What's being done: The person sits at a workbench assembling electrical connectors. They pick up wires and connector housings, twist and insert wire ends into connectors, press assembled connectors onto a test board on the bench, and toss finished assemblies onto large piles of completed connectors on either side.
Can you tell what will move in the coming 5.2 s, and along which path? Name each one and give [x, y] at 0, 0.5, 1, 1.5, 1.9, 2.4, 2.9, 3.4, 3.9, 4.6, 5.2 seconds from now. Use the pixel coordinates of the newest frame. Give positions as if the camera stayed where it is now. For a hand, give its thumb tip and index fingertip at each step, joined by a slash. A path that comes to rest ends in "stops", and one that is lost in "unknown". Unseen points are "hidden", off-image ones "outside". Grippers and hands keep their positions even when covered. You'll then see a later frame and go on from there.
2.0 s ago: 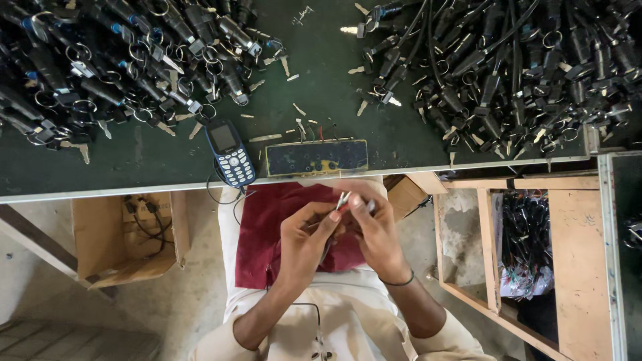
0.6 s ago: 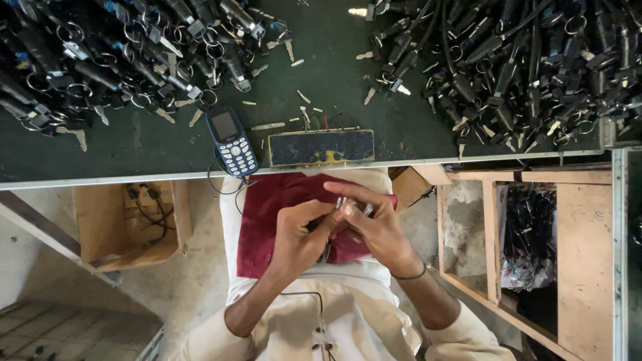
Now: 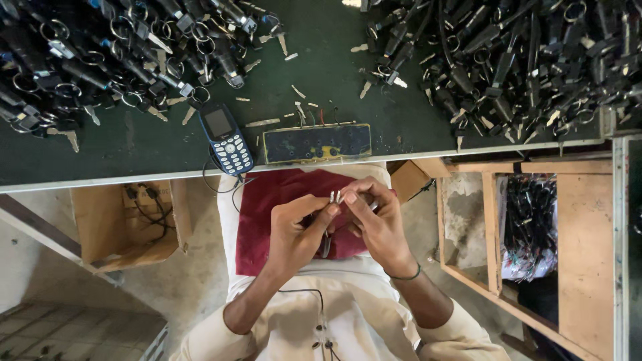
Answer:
black ignition switch with cable and keys: [330, 223] [329, 230] [324, 222] [331, 221] [328, 220] [324, 216] [328, 218] [326, 221] [326, 221] [322, 213] [319, 211]
left hand: [333, 209]/[334, 207] [335, 215]/[336, 214] [324, 194]/[327, 197] [324, 180]/[325, 189] [325, 172]/[323, 176] [316, 170]/[314, 171] [314, 177]/[311, 177] [316, 174]/[314, 175] [309, 178]/[307, 184] [307, 168]/[304, 173] [308, 156]/[314, 166]
right hand: [349, 194]/[346, 194] [342, 208]/[340, 204] [361, 202]/[354, 185] [371, 189]/[355, 192] [344, 185]/[342, 201] [339, 173]/[335, 190] [327, 174]/[325, 180] [329, 174]/[326, 178] [327, 173]/[328, 178] [336, 167]/[330, 179] [327, 224]/[300, 223]

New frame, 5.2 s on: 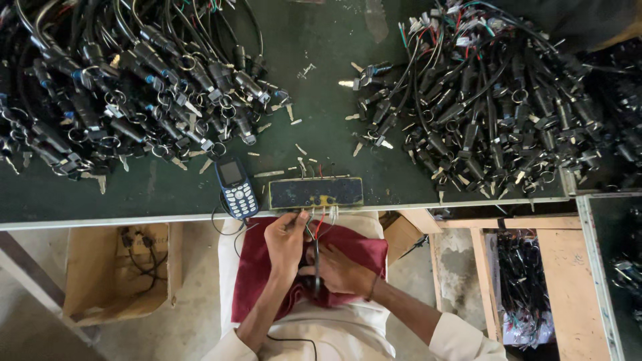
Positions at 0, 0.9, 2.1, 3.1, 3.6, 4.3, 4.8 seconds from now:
black ignition switch with cable and keys: [315, 261] [326, 271] [347, 266] [347, 333] [339, 347] [120, 77] hidden
left hand: [307, 208]/[312, 217] [347, 302]/[346, 284] [358, 276]/[364, 248] [370, 359]/[379, 336] outside/[360, 348] [138, 88]/[134, 42] [231, 229]/[233, 200]
right hand: [322, 275]/[296, 272] [374, 294]/[371, 280] [372, 249]/[381, 249] [333, 220]/[329, 216] [336, 245]/[331, 240] [379, 234]/[374, 230] [336, 218]/[338, 184]

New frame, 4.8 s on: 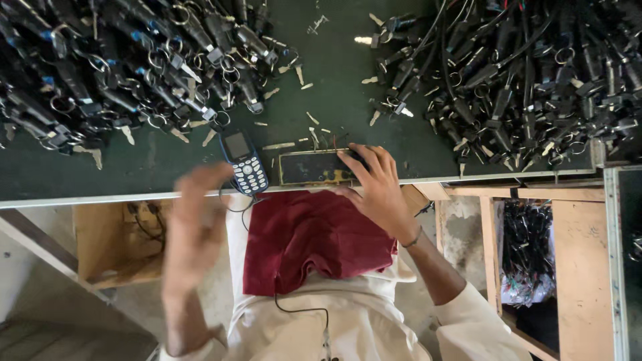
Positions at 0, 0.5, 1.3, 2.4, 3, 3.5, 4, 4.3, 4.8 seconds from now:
black ignition switch with cable and keys: hidden hidden hidden hidden hidden [548, 5] [361, 188] [339, 216] [321, 231]
left hand: [227, 201]/[228, 171] [336, 255]/[349, 238] [308, 260]/[316, 243] [306, 262]/[314, 241] [319, 242]/[323, 230] [316, 242]/[320, 234] [334, 209]/[330, 172] [345, 213]/[348, 208] [323, 215]/[329, 209]
right hand: [338, 188]/[341, 153] [339, 185]/[340, 153] [487, 110]/[494, 106] [346, 203]/[343, 197] [483, 151]/[480, 148] [520, 1]/[548, 6] [346, 209]/[355, 182] [365, 213]/[362, 195] [358, 209]/[346, 201]

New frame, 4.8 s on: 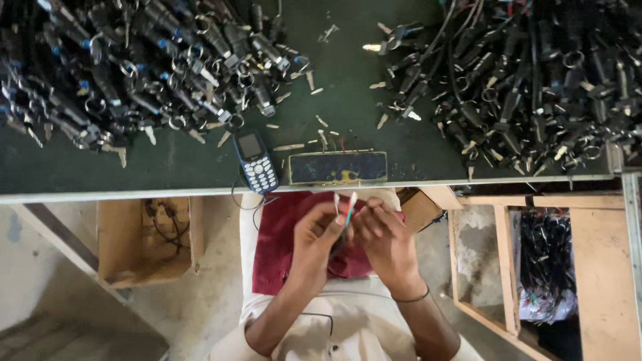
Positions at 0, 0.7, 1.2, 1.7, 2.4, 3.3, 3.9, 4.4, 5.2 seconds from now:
left hand: [341, 217]/[347, 212] [348, 225]/[358, 236] [347, 223]/[356, 233] [342, 230]/[344, 229] [343, 229]/[344, 229] [340, 217]/[343, 220] [347, 197]/[345, 201] [342, 199]/[339, 196] [332, 195]/[331, 200]
right hand: [376, 212]/[365, 204] [362, 208]/[350, 207] [353, 212]/[346, 211] [352, 215]/[342, 213] [356, 218]/[353, 221] [365, 219]/[359, 200] [374, 206]/[367, 214] [355, 195]/[349, 203] [348, 195]/[344, 196]

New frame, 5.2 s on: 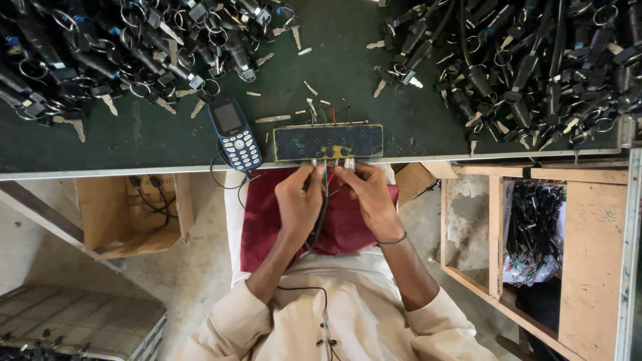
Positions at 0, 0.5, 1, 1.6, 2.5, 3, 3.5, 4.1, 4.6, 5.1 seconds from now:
black ignition switch with cable and keys: [321, 219] [320, 217] [318, 219] [330, 222] [330, 204] [353, 203] [344, 194] [367, 223] [365, 223] [371, 289]
left hand: [321, 169]/[319, 174] [318, 171]/[312, 182] [320, 167]/[323, 182] [298, 167]/[305, 169] [354, 216]/[348, 194] [354, 215]/[353, 191] [344, 207]/[348, 180] [295, 175]/[302, 175] [368, 245]/[357, 203] [370, 298]/[383, 270]
right hand: [338, 168]/[334, 170] [339, 167]/[335, 169] [348, 197]/[332, 197] [350, 227]/[340, 207] [472, 181]/[474, 145] [387, 175]/[390, 162] [357, 188]/[357, 184] [401, 203]/[405, 194] [394, 203]/[394, 193] [441, 240]/[416, 187]

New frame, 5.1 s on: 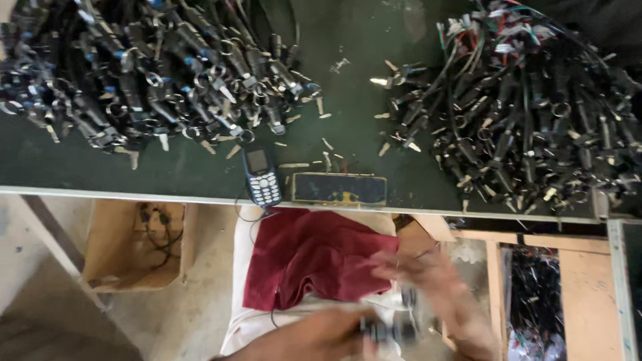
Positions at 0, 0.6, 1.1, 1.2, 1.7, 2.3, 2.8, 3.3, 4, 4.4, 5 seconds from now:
black ignition switch with cable and keys: [371, 327] [138, 31] outside outside outside outside hidden hidden hidden hidden hidden
black ignition switch with cable and keys: hidden hidden hidden [603, 69] [579, 57] [347, 204] [354, 246] [338, 239] [335, 247] [336, 254] [340, 256]
left hand: [369, 340]/[382, 314] [157, 77]/[158, 42] [277, 219]/[285, 215] [292, 231]/[300, 226] [324, 261]/[334, 255] [355, 205]/[365, 203] [357, 247]/[366, 252] [344, 233]/[348, 236] [337, 233]/[343, 245] [340, 239]/[346, 250] [351, 255]/[350, 253]
right hand: [435, 283]/[414, 235] [504, 175]/[497, 170] [565, 57]/[592, 52] [565, 63]/[593, 63] [562, 60]/[575, 49] [369, 254]/[354, 241] [371, 213]/[358, 213] [380, 232]/[373, 227] [373, 251]/[374, 224] [373, 241]/[366, 227] [357, 242]/[358, 242]

